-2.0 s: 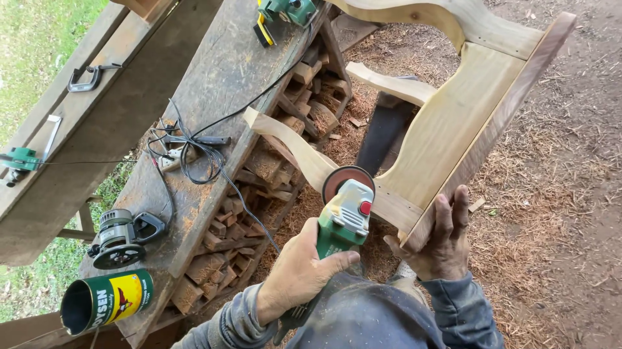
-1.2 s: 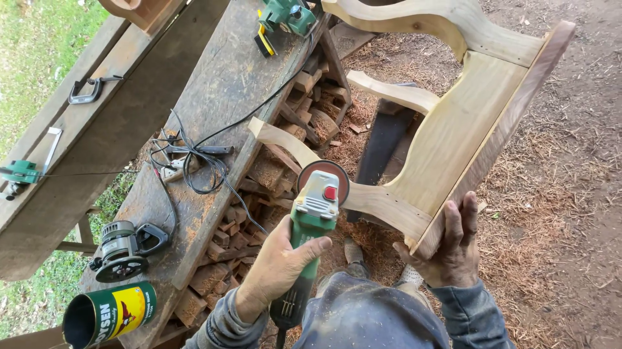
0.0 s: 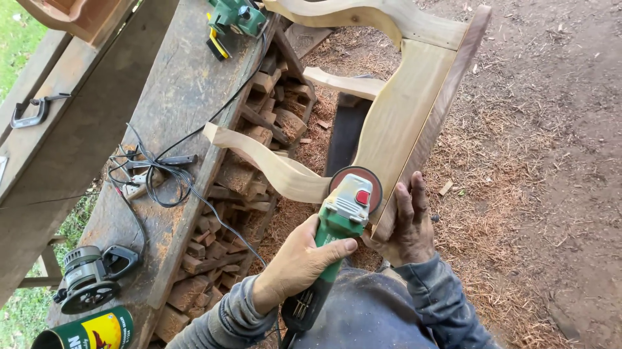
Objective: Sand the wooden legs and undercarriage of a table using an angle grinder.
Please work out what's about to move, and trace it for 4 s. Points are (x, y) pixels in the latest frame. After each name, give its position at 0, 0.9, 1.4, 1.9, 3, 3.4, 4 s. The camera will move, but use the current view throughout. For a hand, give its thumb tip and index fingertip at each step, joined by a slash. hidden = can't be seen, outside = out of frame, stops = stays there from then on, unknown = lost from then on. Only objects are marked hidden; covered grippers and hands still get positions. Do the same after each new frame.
green angle grinder: (335, 231) (311, 227) (293, 226) (274, 219) (169, 261) (151, 278) (148, 274)
small wooden table with curved legs: (387, 111) (387, 117) (387, 119) (389, 115) (355, 121) stops
left hand: (353, 244)/(350, 225) (336, 240)/(318, 224) (320, 237)/(300, 221) (300, 227)/(290, 219) (214, 242)/(221, 231) (195, 259)/(199, 251) (195, 247)/(202, 242)
right hand: (361, 226)/(382, 197) (358, 233)/(398, 190) (361, 236)/(403, 190) (364, 236)/(405, 191) (365, 266)/(381, 237) (263, 318)/(244, 281) (246, 311)/(212, 291)

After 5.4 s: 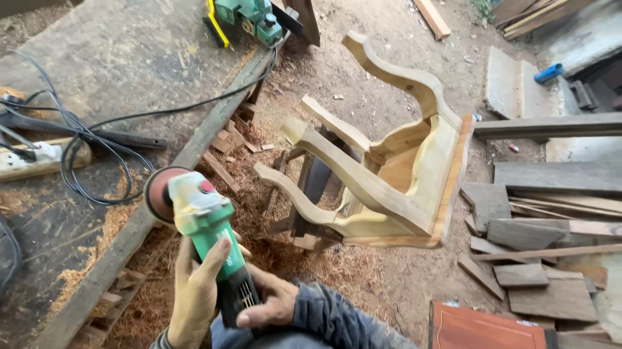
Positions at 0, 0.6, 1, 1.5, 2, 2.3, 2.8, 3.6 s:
green angle grinder: (214, 240) (130, 241) (73, 242) (98, 254) (126, 241) (156, 228) (156, 228) hidden
small wooden table with curved legs: (389, 163) (389, 163) (389, 163) (389, 163) (389, 163) (389, 163) (420, 175) (440, 162)
left hand: (224, 242)/(219, 228) (172, 247)/(145, 240) (120, 243)/(86, 246) (125, 263)/(84, 276) unknown
right hand: (240, 324)/(222, 271) (296, 300)/(297, 286) unknown

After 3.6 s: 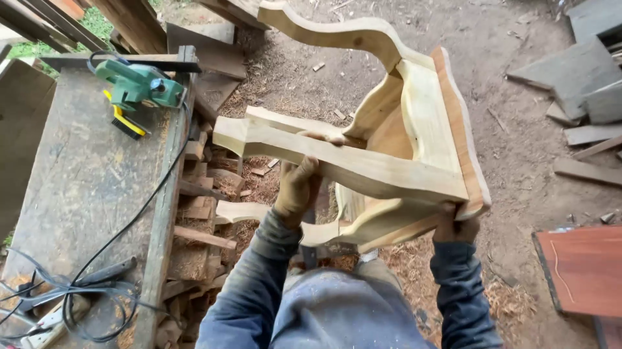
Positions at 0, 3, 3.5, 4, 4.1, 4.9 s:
small wooden table with curved legs: (379, 145) (354, 155) (360, 175) (367, 169) (369, 167) (399, 174)
right hand: (450, 203)/(454, 194) (399, 117)/(414, 75) (372, 123)/(384, 83) (357, 121)/(370, 70) (357, 119)/(370, 66) (392, 120)/(413, 69)

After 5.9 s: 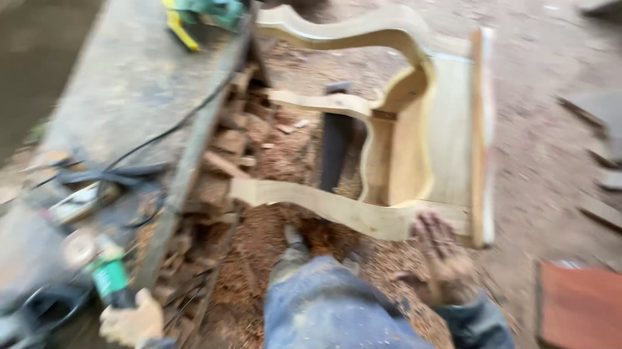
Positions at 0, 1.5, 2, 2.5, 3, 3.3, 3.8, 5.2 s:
green angle grinder: (110, 277) (236, 307) (326, 319) (316, 294) (363, 293) (384, 291) (433, 292) (460, 260)
small wooden table with curved legs: (398, 131) (425, 130) (425, 130) (425, 130) (425, 130) (425, 130) (425, 130) (430, 125)
left hand: (142, 294)/(109, 312) (246, 348)/(240, 311) (327, 309)/(312, 291) (337, 297)/(310, 275) (395, 291)/(364, 277) (426, 284)/(387, 271) (448, 275)/(421, 262) (492, 269)/(445, 265)
right hand: (393, 279)/(423, 221) (325, 348)/(290, 315) (410, 338)/(374, 308) (375, 288)/(367, 288) (405, 290)/(393, 292) (421, 288)/(411, 293) (493, 272)/(488, 255) (458, 244)/(485, 189)

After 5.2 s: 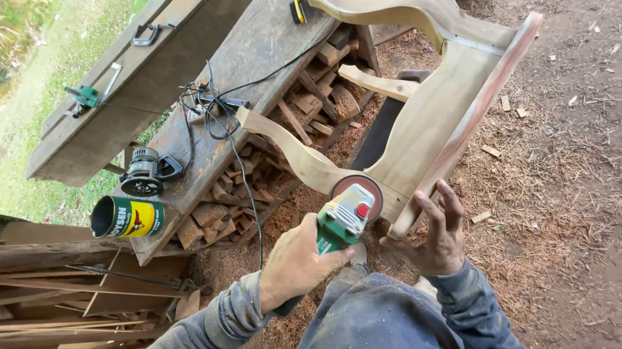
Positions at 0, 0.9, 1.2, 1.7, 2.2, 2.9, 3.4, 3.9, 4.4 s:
green angle grinder: (332, 233) (303, 218) (291, 212) (272, 202) (258, 190) (340, 233) (345, 230) (330, 223) (344, 226)
left hand: (351, 253)/(323, 232) (322, 239)/(289, 223) (311, 233)/(280, 218) (291, 209)/(282, 197) (281, 198)/(276, 193) (354, 255)/(334, 230) (358, 255)/(335, 230) (344, 247)/(316, 221) (358, 247)/(336, 223)

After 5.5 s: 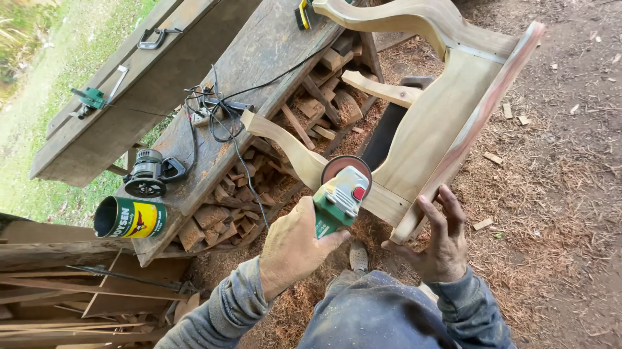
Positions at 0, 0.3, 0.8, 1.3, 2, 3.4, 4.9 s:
green angle grinder: (329, 215) (322, 211) (306, 208) (285, 200) (257, 185) (344, 243) (298, 214)
small wooden table with curved legs: (423, 121) (425, 119) (424, 122) (421, 125) (411, 127) (423, 122) (422, 127)
left hand: (347, 235)/(315, 216) (339, 232)/(306, 213) (326, 228)/(293, 212) (305, 213)/(283, 194) (275, 189)/(268, 180) (360, 266)/(337, 240) (316, 234)/(287, 214)

